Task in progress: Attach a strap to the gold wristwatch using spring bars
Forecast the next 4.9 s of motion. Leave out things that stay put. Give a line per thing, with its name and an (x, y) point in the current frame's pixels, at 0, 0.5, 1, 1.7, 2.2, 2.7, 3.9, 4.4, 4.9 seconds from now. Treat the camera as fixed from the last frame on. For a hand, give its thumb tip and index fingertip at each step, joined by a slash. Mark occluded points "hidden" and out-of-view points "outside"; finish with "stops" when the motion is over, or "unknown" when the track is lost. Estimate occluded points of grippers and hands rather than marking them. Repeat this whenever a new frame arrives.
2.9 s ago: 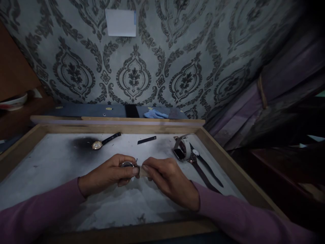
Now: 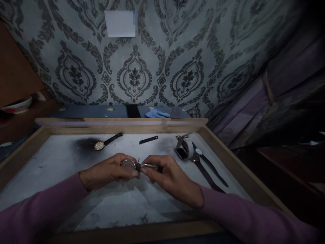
watch strap with beige lining: (141, 168) (140, 169) (140, 168) (144, 168) (145, 166) (146, 164) stops
thin metal spring bar tool: (149, 165) (149, 165) (149, 163) (152, 162) stops
left hand: (139, 174)/(133, 175) (139, 175)/(134, 177) (140, 174)/(136, 179) (130, 177)/(130, 176) (136, 177)/(132, 176) (136, 176)/(132, 177) (136, 170)/(134, 175) stops
right hand: (138, 170)/(141, 177) (138, 171)/(141, 176) (138, 168)/(142, 175) (143, 164)/(145, 173) (145, 162)/(139, 163) (147, 161)/(139, 160) (148, 160)/(139, 159) (147, 160)/(138, 159) (149, 162)/(139, 160)

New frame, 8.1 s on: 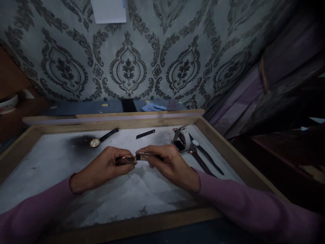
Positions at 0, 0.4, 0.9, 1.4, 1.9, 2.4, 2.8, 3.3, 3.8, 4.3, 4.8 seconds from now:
round wristwatch case with dark dial: (127, 160) (128, 159) (127, 157) (127, 157) (125, 158) (125, 158) (124, 157) (122, 156) stops
thin metal spring bar tool: (149, 154) (148, 155) (148, 154) (147, 154) (144, 158) (145, 149) (142, 155) (146, 146) (139, 153) hidden hidden
left hand: (134, 166)/(129, 172) (136, 165)/(125, 170) (137, 162)/(133, 168) (140, 162)/(134, 166) (140, 165)/(134, 168) (140, 163)/(133, 168) (138, 162)/(131, 167) (137, 159)/(130, 165) stops
right hand: (146, 157)/(136, 156) (145, 158)/(135, 158) (143, 157)/(137, 158) (143, 156)/(142, 160) (142, 161)/(142, 166) (140, 153)/(142, 158) (141, 150)/(139, 150) (144, 146)/(146, 149) (141, 151)/(146, 160) (140, 154)/(142, 163) (138, 155)/(141, 164)

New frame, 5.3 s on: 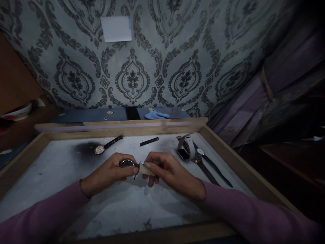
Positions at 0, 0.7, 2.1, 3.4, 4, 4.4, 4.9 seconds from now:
right hand: (142, 164)/(145, 173) (142, 165)/(145, 173) (142, 167)/(144, 179) (147, 166)/(144, 174) (148, 168)/(143, 175) (146, 165)/(146, 178) (144, 164)/(143, 175)

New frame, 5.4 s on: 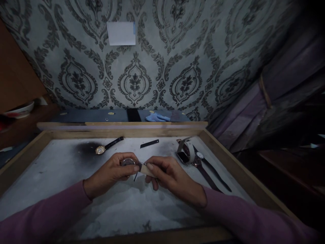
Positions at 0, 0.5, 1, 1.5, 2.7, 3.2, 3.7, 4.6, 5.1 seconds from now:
right hand: (145, 165)/(143, 176) (145, 166)/(143, 177) (145, 165)/(145, 178) (145, 165)/(145, 177) (144, 169)/(143, 180) (146, 170)/(144, 182) (147, 170)/(143, 180) (146, 170)/(143, 181) (145, 170)/(147, 186)

